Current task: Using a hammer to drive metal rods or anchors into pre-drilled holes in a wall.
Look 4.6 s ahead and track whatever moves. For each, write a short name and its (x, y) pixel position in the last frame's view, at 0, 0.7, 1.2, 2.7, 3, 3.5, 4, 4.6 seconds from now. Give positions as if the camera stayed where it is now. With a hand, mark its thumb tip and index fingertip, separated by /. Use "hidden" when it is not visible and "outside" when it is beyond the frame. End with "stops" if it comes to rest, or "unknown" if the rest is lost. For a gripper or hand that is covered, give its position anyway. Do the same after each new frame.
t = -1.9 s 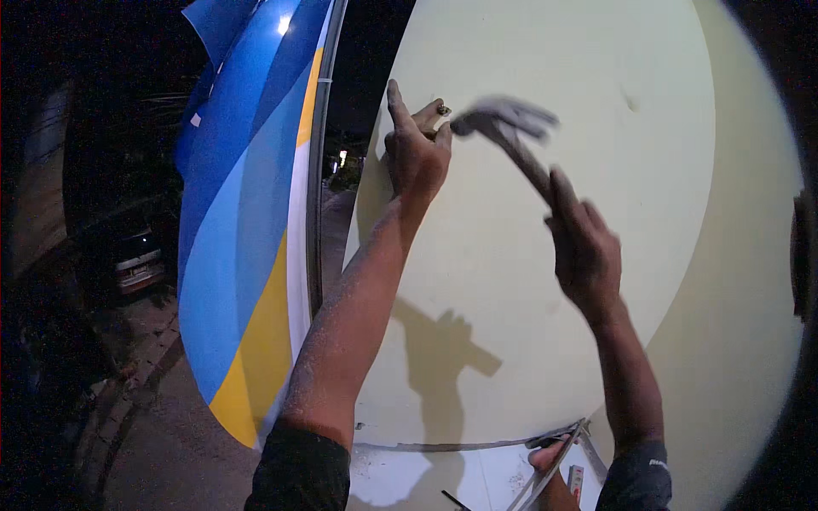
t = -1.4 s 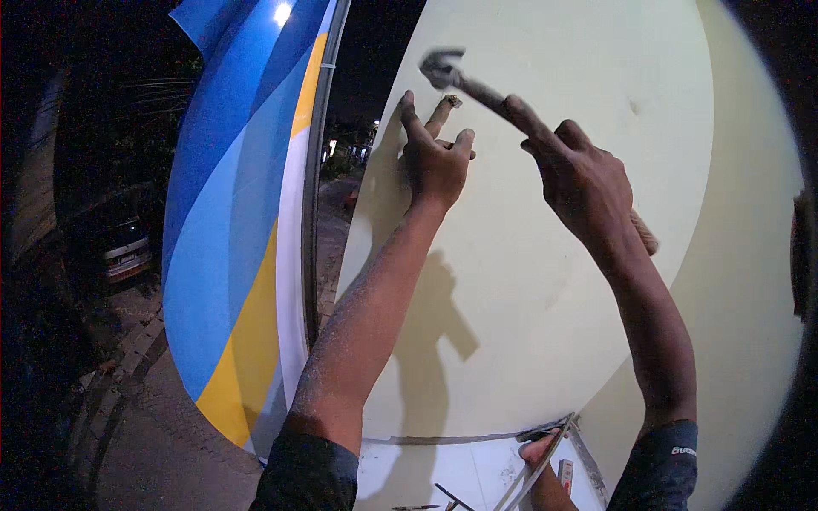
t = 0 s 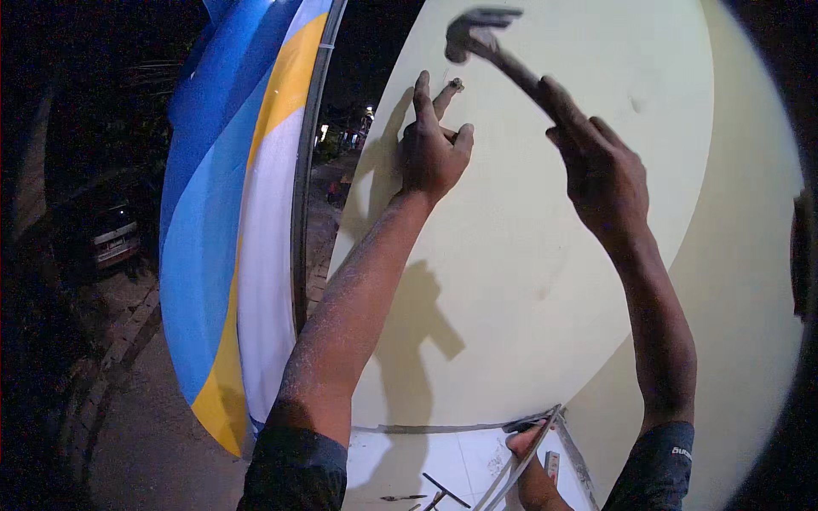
claw hammer with wooden handle: (530, 87) (579, 43) (556, 82) (554, 66) (533, 93) (567, 67) (550, 89) (587, 212)
left hand: (468, 130)/(420, 77) (465, 128)/(420, 73) (453, 85)/(444, 61) (467, 108)/(448, 86) (448, 105)/(442, 76) (444, 110)/(444, 83) (458, 102)/(450, 86) (454, 79)/(444, 73)
right hand: (560, 137)/(551, 86) (580, 108)/(587, 46) (578, 143)/(583, 78) (568, 126)/(573, 57) (545, 136)/(538, 77) (564, 121)/(574, 59) (565, 138)/(562, 77) (591, 257)/(608, 205)

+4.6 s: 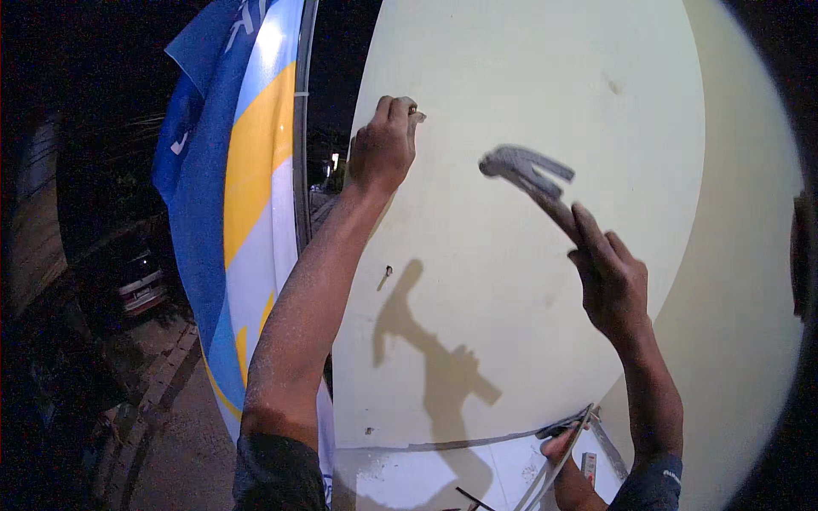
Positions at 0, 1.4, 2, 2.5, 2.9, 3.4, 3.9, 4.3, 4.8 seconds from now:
claw hammer with wooden handle: (560, 215) (525, 214) (497, 138) (508, 135) (492, 147) (492, 151) (494, 141) (561, 78) (525, 86)
left hand: (418, 113)/(409, 108) (418, 124)/(421, 109) (421, 122)/(376, 76) (421, 124)/(363, 75) (421, 131)/(380, 80) (416, 133)/(366, 81) stops
right hand: (574, 257)/(577, 204) (539, 253)/(543, 202) (508, 178)/(501, 113) (521, 184)/(517, 122) (506, 184)/(487, 128) (518, 189)/(493, 136) (514, 179)/(498, 123) (547, 138)/(559, 71) (539, 157)/(540, 92)

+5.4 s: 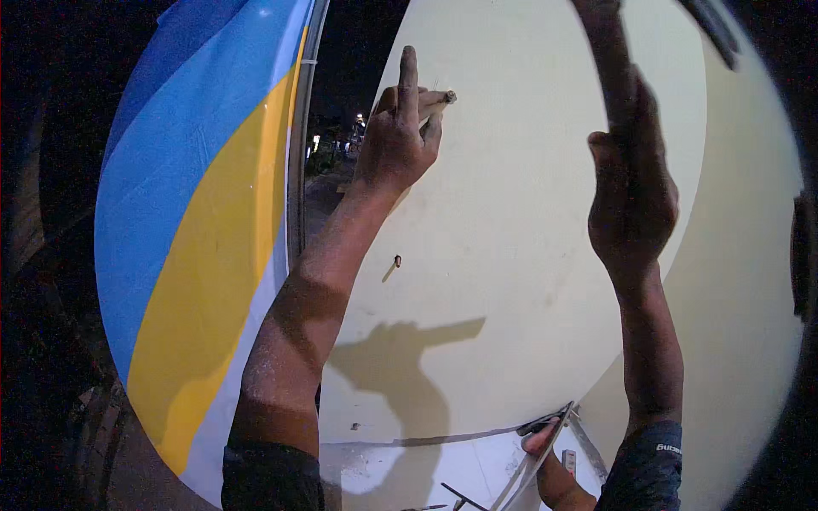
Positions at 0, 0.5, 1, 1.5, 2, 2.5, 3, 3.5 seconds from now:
claw hammer with wooden handle: (619, 89) (505, 399) (457, 495) (410, 502) (426, 504) (415, 502) stops
long grey metal bar: (534, 465) (534, 465) (534, 465) (534, 465) (534, 465) (593, 494) stops
left hand: (437, 114)/(407, 52) (450, 99)/(443, 83) (380, 374)/(374, 367) outside outside outside outside outside
right hand: (583, 142)/(624, 75) (504, 420)/(510, 400) (454, 493)/(449, 492) (403, 496)/(405, 495) outside outside outside outside

